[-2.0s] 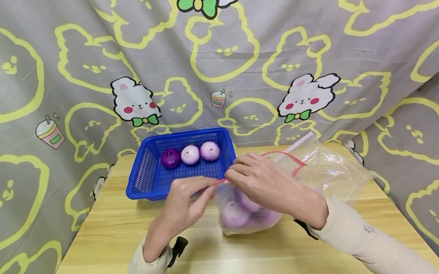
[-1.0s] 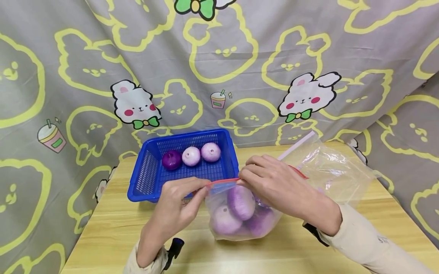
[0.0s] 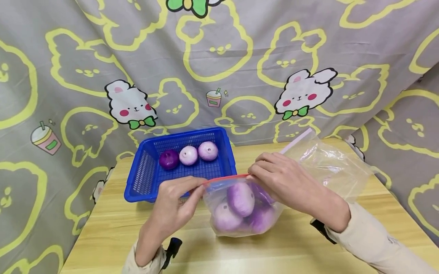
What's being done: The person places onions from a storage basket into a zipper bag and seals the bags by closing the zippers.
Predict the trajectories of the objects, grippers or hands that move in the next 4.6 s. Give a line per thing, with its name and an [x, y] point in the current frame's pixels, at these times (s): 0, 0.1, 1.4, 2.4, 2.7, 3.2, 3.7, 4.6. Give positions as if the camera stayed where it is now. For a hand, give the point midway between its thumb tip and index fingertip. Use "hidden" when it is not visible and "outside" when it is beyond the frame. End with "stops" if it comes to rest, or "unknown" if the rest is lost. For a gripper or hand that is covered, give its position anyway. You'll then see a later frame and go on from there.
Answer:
red-zipper plastic bag of onions: [244, 203] [245, 203] [240, 210] [241, 207] [241, 206] [233, 198] [241, 201] [274, 175]
lilac-zipper clear plastic bag: [328, 165] [328, 165] [328, 165] [328, 165] [328, 165] [328, 165] [325, 168] [337, 138]
left hand: [207, 187] [207, 187] [194, 195] [183, 199] [179, 201] [176, 209] [192, 230] [251, 205]
right hand: [249, 179] [251, 179] [262, 182] [283, 176] [290, 175] [297, 162] [305, 188] [338, 157]

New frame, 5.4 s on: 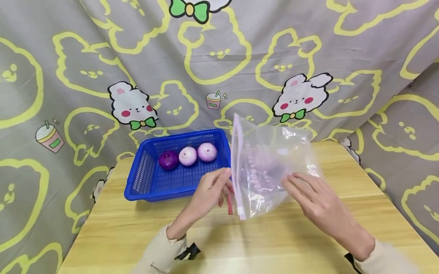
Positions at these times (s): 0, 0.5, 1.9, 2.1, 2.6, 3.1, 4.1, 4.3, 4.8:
lilac-zipper clear plastic bag: [273, 165] [263, 180] [270, 197] [271, 196] [268, 191] [270, 198] [272, 214] [277, 214] [277, 210]
left hand: [234, 179] [242, 197] [252, 205] [257, 209] [234, 209] [242, 212] [251, 225] [249, 221] [229, 200]
right hand: [293, 187] [281, 191] [274, 200] [279, 208] [307, 199] [307, 200] [280, 214] [285, 214] [290, 209]

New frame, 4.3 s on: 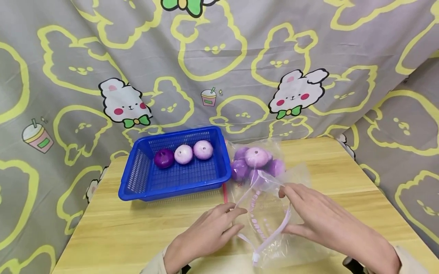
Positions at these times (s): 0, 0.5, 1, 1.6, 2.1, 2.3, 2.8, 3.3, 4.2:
lilac-zipper clear plastic bag: [274, 215] [274, 212] [280, 214] [272, 208] [270, 207] [269, 207] [266, 207] [265, 207] [264, 203]
left hand: [245, 220] [225, 199] [206, 180] [176, 165] [168, 158] [166, 158] [164, 158] [164, 156] [164, 163]
right hand: [282, 213] [287, 207] [290, 210] [282, 207] [280, 206] [278, 206] [275, 207] [272, 207] [272, 203]

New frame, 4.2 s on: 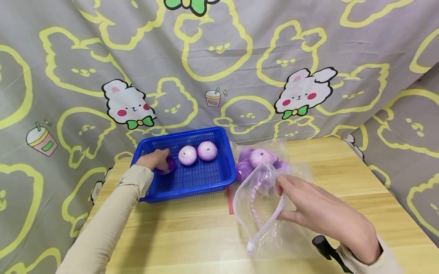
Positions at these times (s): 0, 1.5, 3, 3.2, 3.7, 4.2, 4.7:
lilac-zipper clear plastic bag: [271, 209] [273, 205] [276, 203] stops
dark purple onion: [167, 164] [191, 164] [259, 207] [252, 206] [292, 215] stops
left hand: [167, 164] [189, 167] [258, 208] [254, 208] [251, 207] [248, 201] [238, 190]
right hand: [280, 209] [282, 207] [281, 207] [282, 206] [286, 201] [290, 202] [289, 203]

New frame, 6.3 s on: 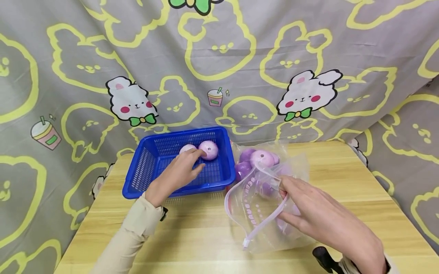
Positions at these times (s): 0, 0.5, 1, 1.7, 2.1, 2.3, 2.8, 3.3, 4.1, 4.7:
pale purple onion: [187, 151] [187, 151] [190, 154] [190, 153] [191, 153] [190, 152] [191, 144] [195, 146] [205, 151] [212, 156]
left hand: [205, 161] [199, 147] [195, 144] [192, 151] [192, 153] [192, 152] [192, 141] [197, 143] [206, 149] [214, 156]

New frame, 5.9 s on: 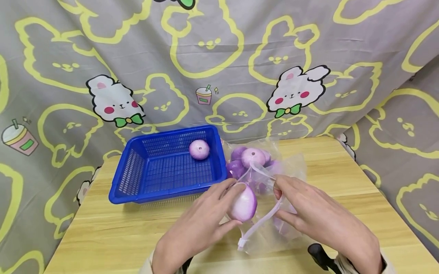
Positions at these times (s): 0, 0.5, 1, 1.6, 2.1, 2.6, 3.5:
pale purple onion: [242, 203] [249, 208] [248, 206] [258, 204] stops
left hand: [245, 206] [252, 213] [245, 205] [246, 209] [241, 201] [233, 189] [217, 173]

